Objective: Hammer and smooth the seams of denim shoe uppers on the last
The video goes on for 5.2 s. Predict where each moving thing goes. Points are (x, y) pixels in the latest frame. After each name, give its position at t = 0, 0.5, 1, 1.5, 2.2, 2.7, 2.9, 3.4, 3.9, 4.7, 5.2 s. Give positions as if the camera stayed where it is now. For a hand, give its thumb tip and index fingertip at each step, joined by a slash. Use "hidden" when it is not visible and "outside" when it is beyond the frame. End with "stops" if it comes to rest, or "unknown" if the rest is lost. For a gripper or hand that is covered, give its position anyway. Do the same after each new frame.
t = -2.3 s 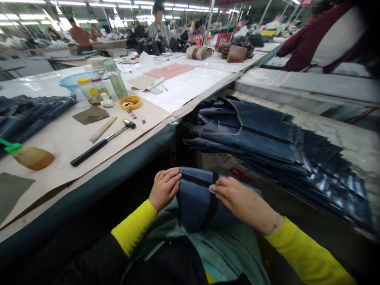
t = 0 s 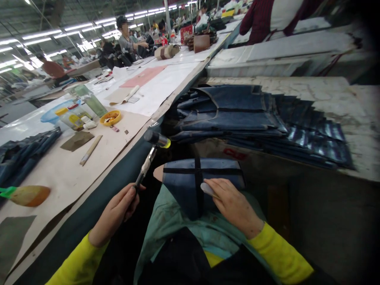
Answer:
black-handled mallet: (141, 176) (165, 188) (171, 196) (168, 188) (172, 192) (179, 189) (184, 186) (191, 186) (196, 180) (195, 187) (177, 191)
small pale smoothing tool: (207, 188) (207, 193) (209, 196) (209, 197) (209, 194) (215, 193) (215, 195) (215, 195) (217, 193) (215, 193) (216, 189)
left hand: (138, 192)/(144, 192) (159, 195)/(162, 201) (169, 201)/(172, 208) (166, 199)/(172, 198) (168, 202)/(173, 205) (176, 196)/(178, 201) (181, 195)/(183, 200) (190, 191)/(187, 198) (195, 188)/(191, 196) (196, 190)/(191, 198) (173, 198)/(173, 204)
right hand: (215, 196)/(203, 183) (215, 195)/(203, 185) (217, 199)/(204, 186) (217, 201)/(204, 188) (217, 200)/(206, 187) (223, 199)/(212, 185) (224, 200)/(212, 186) (225, 199)/(213, 186) (224, 197)/(213, 186) (222, 195)/(213, 185) (222, 193)/(212, 184)

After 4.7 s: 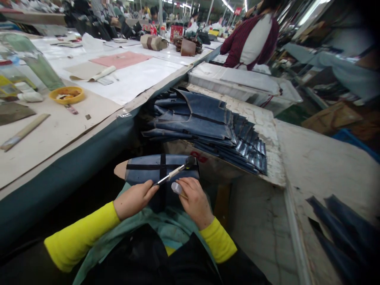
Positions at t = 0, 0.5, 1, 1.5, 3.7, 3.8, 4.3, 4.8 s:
black-handled mallet: (160, 182) (140, 186) (132, 186) (137, 185) (36, 146) stops
blue denim upper with black seams: (163, 174) (164, 178) (163, 176) (164, 177) (162, 172) (162, 172) (163, 161) (162, 158)
small pale smoothing tool: (177, 188) (178, 185) (177, 182) (176, 177) (184, 167) (184, 168) (181, 172) (181, 173)
left hand: (159, 186)/(154, 193) (134, 194)/(133, 200) (127, 194)/(124, 204) (131, 193)/(130, 200) (89, 155)/(93, 148) (121, 162)/(127, 157) (177, 171)/(181, 163) (176, 171)/(180, 163)
right hand: (183, 191)/(176, 181) (183, 189)/(176, 180) (183, 186)/(177, 178) (180, 181)/(175, 168) (188, 170)/(186, 163) (188, 170)/(186, 163) (186, 172)/(181, 163) (184, 171)/(181, 163)

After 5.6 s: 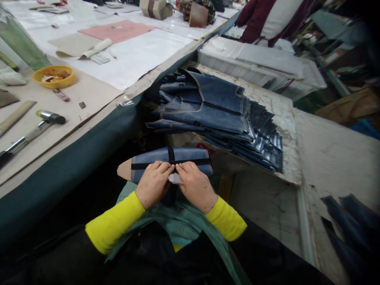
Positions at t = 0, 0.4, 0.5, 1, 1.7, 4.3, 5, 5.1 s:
blue denim upper with black seams: (172, 164) (172, 162) (171, 164) (178, 170) (167, 168) hidden hidden hidden
small pale smoothing tool: (175, 179) (178, 181) (184, 180) (222, 158) (190, 153) hidden (218, 125) (217, 129)
left hand: (170, 178)/(175, 168) (170, 176)/(175, 166) (169, 176)/(174, 164) (168, 174)/(174, 164) (156, 168)/(154, 151) (203, 154)/(195, 155) (202, 151)/(195, 156) (202, 151)/(195, 155)
right hand: (179, 176)/(175, 168) (181, 178)/(176, 167) (188, 178)/(181, 168) (212, 159)/(211, 163) (183, 149)/(186, 162) (227, 132)/(225, 137) (214, 129)/(215, 122) (215, 133)/(216, 124)

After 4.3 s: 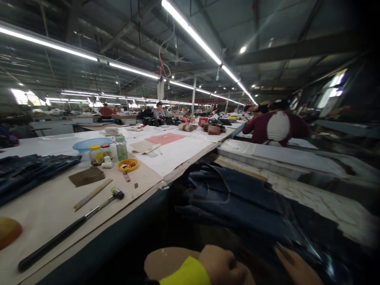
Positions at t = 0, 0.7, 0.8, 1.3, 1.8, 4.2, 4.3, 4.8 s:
blue denim upper with black seams: (246, 202) (246, 202) (246, 202) (240, 197) (249, 205) (193, 191) (175, 190) (195, 259)
small pale smoothing tool: hidden (251, 226) (252, 232) (258, 213) (264, 237) (308, 237) (273, 226) (269, 255)
left hand: (241, 270)/(231, 269) (238, 263)/(230, 269) (238, 263)/(231, 269) (235, 259)/(233, 259) (253, 242)/(258, 231) (131, 203)/(135, 192) (114, 212)/(119, 200) (141, 281)/(147, 249)
right hand: (266, 240)/(266, 246) (248, 230)/(247, 221) (250, 237)/(249, 224) (263, 217)/(254, 212) (265, 239)/(256, 232) (275, 232)/(291, 244) (247, 224)/(257, 232) (252, 261)/(248, 249)

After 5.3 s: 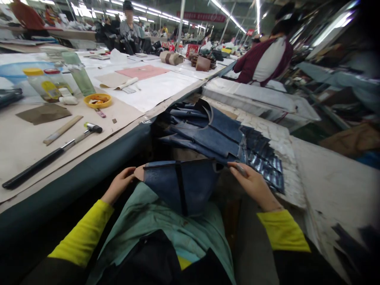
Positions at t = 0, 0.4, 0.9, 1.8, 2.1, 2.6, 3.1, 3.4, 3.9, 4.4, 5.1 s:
blue denim upper with black seams: (180, 184) (182, 184) (179, 175) (180, 173) (177, 174) (179, 175) (178, 173) (178, 170) (181, 170) (182, 170) (179, 181)
small pale smoothing tool: (242, 171) (221, 182) (220, 195) (231, 188) (213, 185) (214, 174) (208, 174) (199, 174) (196, 174) (191, 174) (185, 175)
left hand: (138, 174)/(138, 168) (150, 170)/(154, 165) (203, 183)/(211, 174) (210, 184)/(215, 176) (215, 184)/(215, 176) (207, 184)/(209, 177) (201, 184)/(206, 178) (192, 183)/(197, 176) (186, 182)/(190, 177) (184, 183)/(189, 177) (170, 186)/(175, 175)
right hand: (232, 170)/(229, 165) (216, 181)/(213, 174) (215, 192)/(214, 179) (223, 183)/(218, 177) (224, 193)/(215, 191) (217, 182)/(213, 173) (210, 180)/(205, 172) (201, 181)/(197, 173) (200, 181)/(196, 173) (197, 181)/(192, 173) (189, 181)/(184, 174)

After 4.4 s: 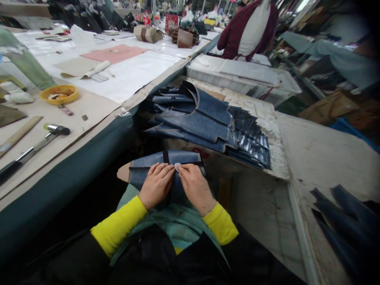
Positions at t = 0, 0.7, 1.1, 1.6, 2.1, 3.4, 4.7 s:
blue denim upper with black seams: (167, 165) (165, 177) (165, 178) (165, 178) (164, 172) (164, 174) (157, 179)
small pale smoothing tool: (178, 167) (171, 170) (171, 170) (169, 168) (166, 167) (168, 169) (154, 170)
left hand: (171, 178)/(176, 170) (156, 184)/(161, 172) (159, 175)/(159, 172) (161, 176)/(165, 171) (161, 178)/(165, 171) (161, 180)/(165, 170) (148, 181)/(151, 171)
right hand: (185, 174)/(179, 166) (176, 175)/(170, 169) (176, 173)/(168, 169) (175, 172)/(168, 167) (169, 170)/(166, 169) (174, 173)/(169, 168) (160, 175)/(154, 170)

